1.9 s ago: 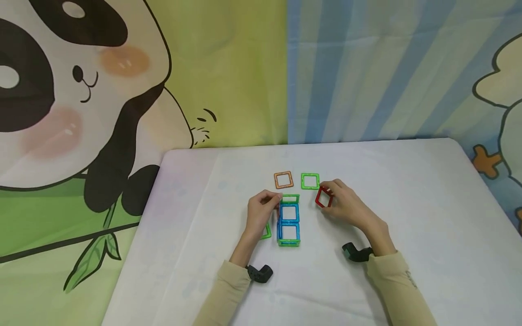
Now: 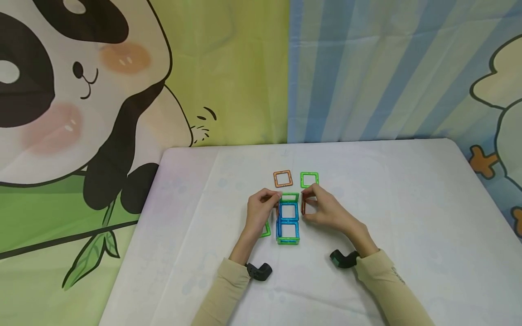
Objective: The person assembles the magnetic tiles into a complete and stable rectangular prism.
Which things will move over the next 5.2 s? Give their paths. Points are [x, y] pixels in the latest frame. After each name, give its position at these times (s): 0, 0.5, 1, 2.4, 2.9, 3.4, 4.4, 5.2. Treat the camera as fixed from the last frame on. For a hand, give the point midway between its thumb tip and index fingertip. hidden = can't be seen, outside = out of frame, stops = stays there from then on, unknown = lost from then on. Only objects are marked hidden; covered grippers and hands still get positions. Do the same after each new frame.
green square magnetic tile: [309, 180] [309, 180] [309, 180] [307, 180] [310, 184] [315, 197] [311, 224] [304, 227]
right hand: [302, 206] [300, 207] [299, 207] [303, 182] [307, 183] [311, 197] [310, 224] [304, 229]

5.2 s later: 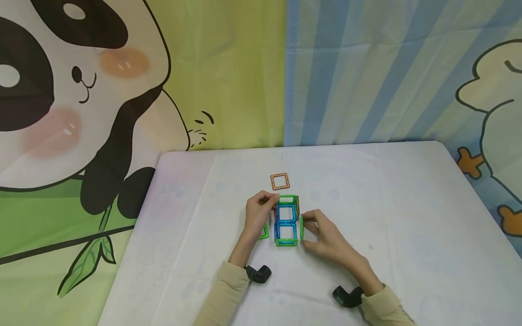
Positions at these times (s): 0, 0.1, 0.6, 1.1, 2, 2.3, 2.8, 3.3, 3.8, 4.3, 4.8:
magnetic tile box structure: [286, 221] [286, 221] [286, 221] [287, 221] [289, 221] [291, 220] [295, 217] stops
red square magnetic tile: [298, 207] [298, 207] [298, 207] [299, 207] [298, 206] [297, 205] [293, 202] [288, 201] [283, 202] stops
green square magnetic tile: [302, 228] [302, 228] [299, 228] [299, 229] [301, 228] [305, 224] [308, 213] [307, 206] [303, 203] stops
left hand: [277, 197] [276, 197] [277, 197] [277, 197] [277, 195] [275, 197] [273, 203] [274, 211] [274, 217] [272, 209] [272, 184]
right hand: [301, 230] [301, 231] [300, 231] [299, 231] [297, 230] [302, 227] [312, 218] [316, 207] [313, 203] [312, 214] [312, 213]

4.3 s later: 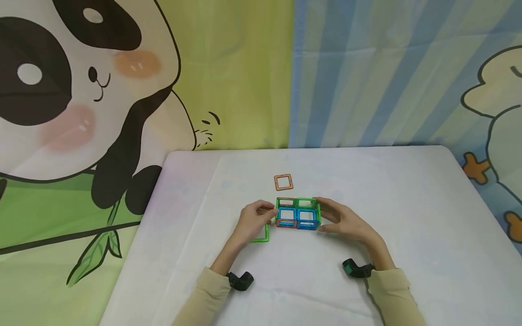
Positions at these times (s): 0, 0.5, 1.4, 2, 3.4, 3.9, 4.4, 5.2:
orange square magnetic tile: [283, 182] [283, 182] [284, 182] [282, 180] [309, 207] stops
left hand: [275, 209] [276, 184] [281, 186] [281, 183] [309, 211] [309, 212] [307, 212] [273, 222]

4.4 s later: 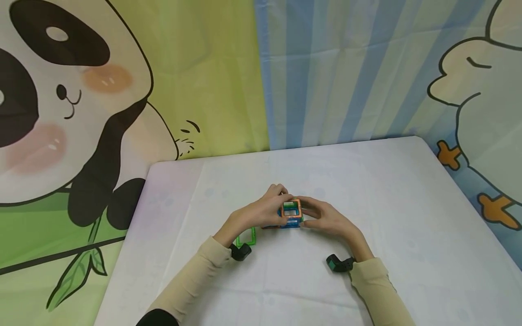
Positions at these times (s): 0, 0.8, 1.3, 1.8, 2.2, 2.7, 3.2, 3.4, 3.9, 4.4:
green square magnetic tile: [246, 236] [246, 236] [246, 236] [248, 234] [245, 229] [245, 220] [257, 212] [262, 210] [269, 208] [270, 209]
left hand: [290, 211] [257, 224] [249, 232] [246, 236] [242, 231] [245, 224] [259, 213] [265, 212] [271, 210] [272, 209]

